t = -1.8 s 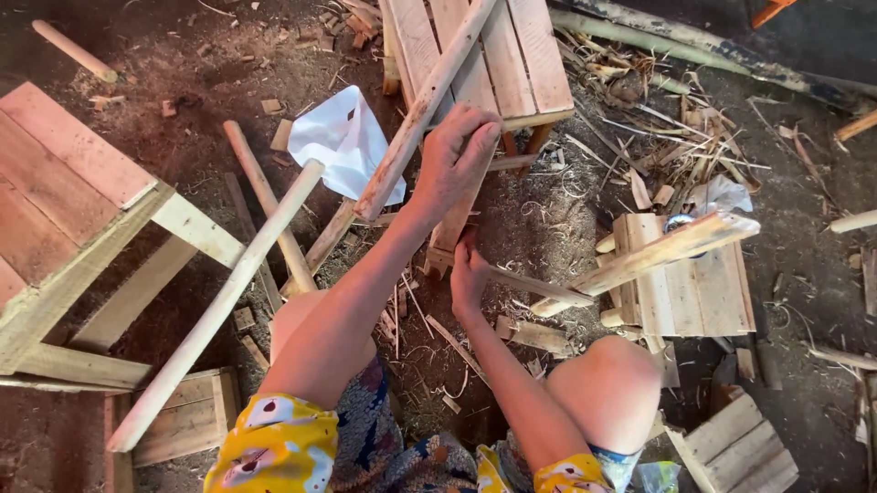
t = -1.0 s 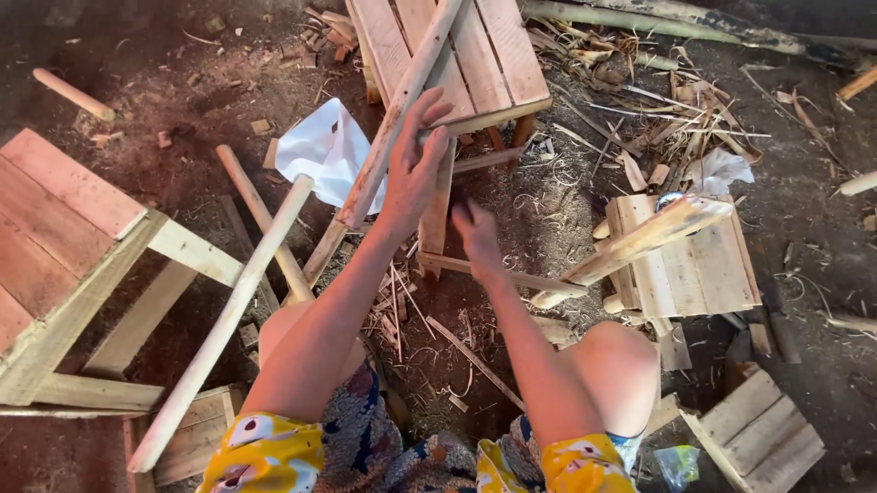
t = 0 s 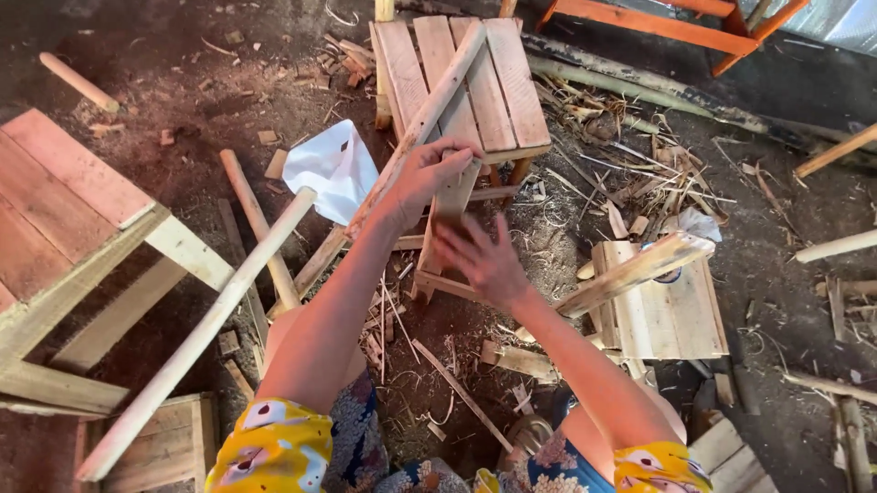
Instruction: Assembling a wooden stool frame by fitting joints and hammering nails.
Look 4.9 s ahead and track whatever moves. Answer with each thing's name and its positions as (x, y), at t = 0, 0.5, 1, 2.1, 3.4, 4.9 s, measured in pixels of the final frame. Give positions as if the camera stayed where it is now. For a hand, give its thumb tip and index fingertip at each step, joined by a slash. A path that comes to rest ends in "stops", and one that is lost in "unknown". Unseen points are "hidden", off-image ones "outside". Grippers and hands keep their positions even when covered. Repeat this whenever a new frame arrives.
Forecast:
reddish-brown sandpaper sheet: (449, 230) (459, 184) (468, 188) (465, 219) (425, 267) (640, 207)
wooden leg frame with crossbar: (473, 293) (476, 303) (486, 298) (477, 298) (499, 306) (501, 290)
right hand: (459, 252)/(433, 238) (456, 230)/(432, 213) (467, 219)/(448, 202) (471, 236)/(447, 224) (442, 282)/(425, 266) (617, 253)/(610, 254)

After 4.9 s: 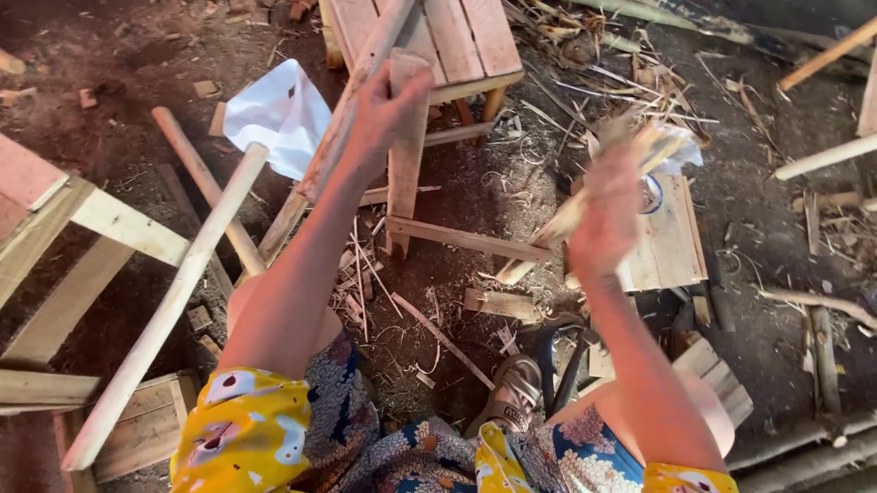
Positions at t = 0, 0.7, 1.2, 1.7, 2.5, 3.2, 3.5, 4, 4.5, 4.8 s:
reddish-brown sandpaper sheet: (615, 134) (623, 203) (601, 189) (616, 166) (546, 229) (685, 122) (689, 116) (689, 122) (670, 135) (649, 127)
wooden leg frame with crossbar: (469, 240) (480, 249) (483, 250) (477, 249) (472, 245) (479, 252) stops
left hand: (433, 85)/(424, 82) (425, 71)/(417, 74) (424, 71)/(416, 76) (425, 67)/(419, 70) (419, 69)/(415, 72) (432, 83)/(434, 56) (558, 213)/(567, 195) (560, 212)/(565, 207) (563, 213)/(564, 215) (573, 193)/(572, 200)
right hand: (591, 189)/(584, 191) (608, 220)/(608, 209) (581, 208)/(595, 190) (608, 208)/(590, 185) (549, 261)/(532, 239) (697, 151)/(687, 136) (694, 154)/(715, 131) (698, 150)/(715, 125) (679, 161)/(668, 150) (673, 158)/(656, 147)

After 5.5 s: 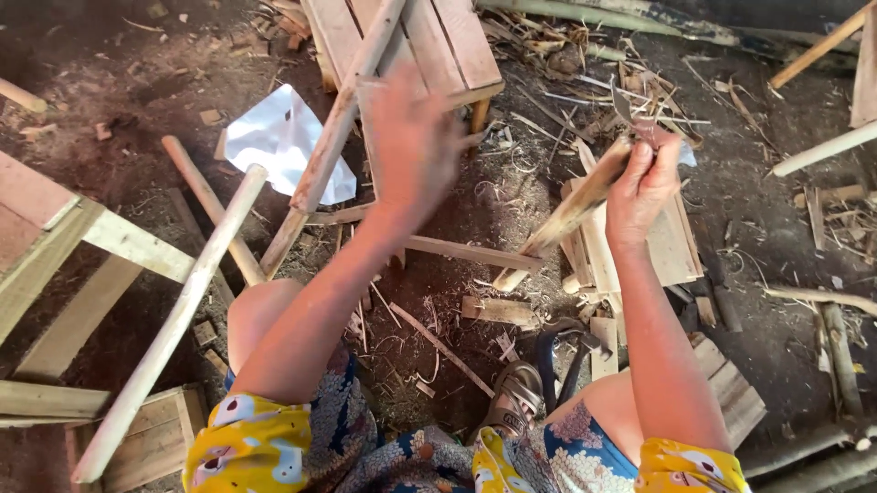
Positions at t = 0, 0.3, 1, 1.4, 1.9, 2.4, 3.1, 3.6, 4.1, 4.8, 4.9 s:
reddish-brown sandpaper sheet: (630, 112) (551, 116) (393, 137) (395, 156) (424, 210) (396, 234) (377, 161) (382, 185) (383, 185) (369, 225) (365, 220)
wooden leg frame with crossbar: (463, 252) (460, 254) (446, 244) (443, 247) (436, 253) (449, 256) (408, 252) (410, 252) (405, 250) (415, 253) (417, 254)
left hand: (450, 103)/(463, 78) (395, 93)/(402, 84) (354, 89)/(365, 88) (354, 93)/(363, 94) (349, 89)/(358, 88) (354, 91)/(360, 88) (357, 95)/(360, 90) (358, 96)/(363, 90) (361, 97)/(368, 92) stops
right hand: (649, 141)/(640, 138) (559, 166)/(588, 142) (395, 167)/(385, 145) (394, 180)/(387, 163) (438, 225)/(430, 211) (397, 222)/(398, 212) (364, 163)/(387, 166) (369, 182)/(387, 188) (375, 186)/(388, 194) (369, 224)/(381, 253) (363, 217)/(377, 245)

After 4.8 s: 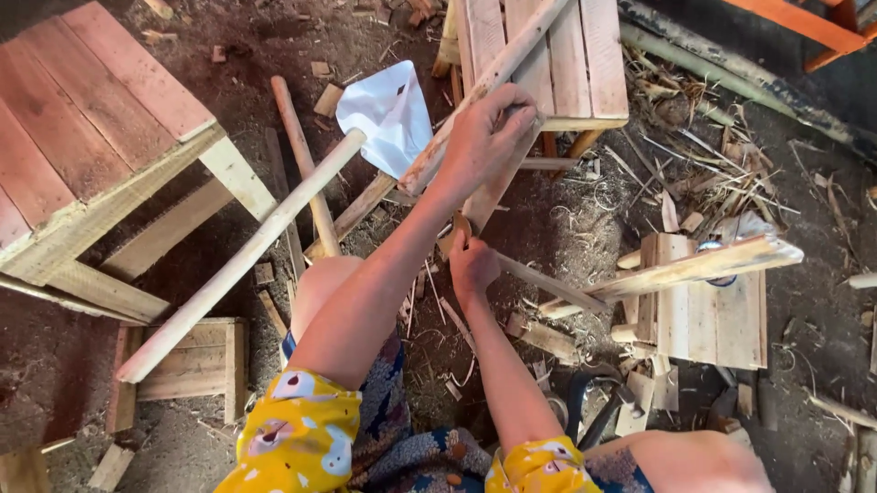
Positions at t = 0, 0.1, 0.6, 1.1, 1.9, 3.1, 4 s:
reddish-brown sandpaper sheet: (462, 227) (466, 223) (465, 233) (466, 233) (509, 157) (470, 225) (506, 176)
left hand: (531, 117)/(535, 117) (531, 116)/(536, 116) (523, 96)/(531, 114) (521, 88)/(536, 106) (521, 88)/(538, 110) (516, 87)/(531, 97) (532, 107)/(535, 108)
right hand: (463, 226)/(464, 257) (466, 220)/(470, 250) (469, 226)/(468, 253) (472, 226)/(471, 253) (497, 159)/(495, 173) (473, 216)/(476, 243) (508, 177)/(502, 195)

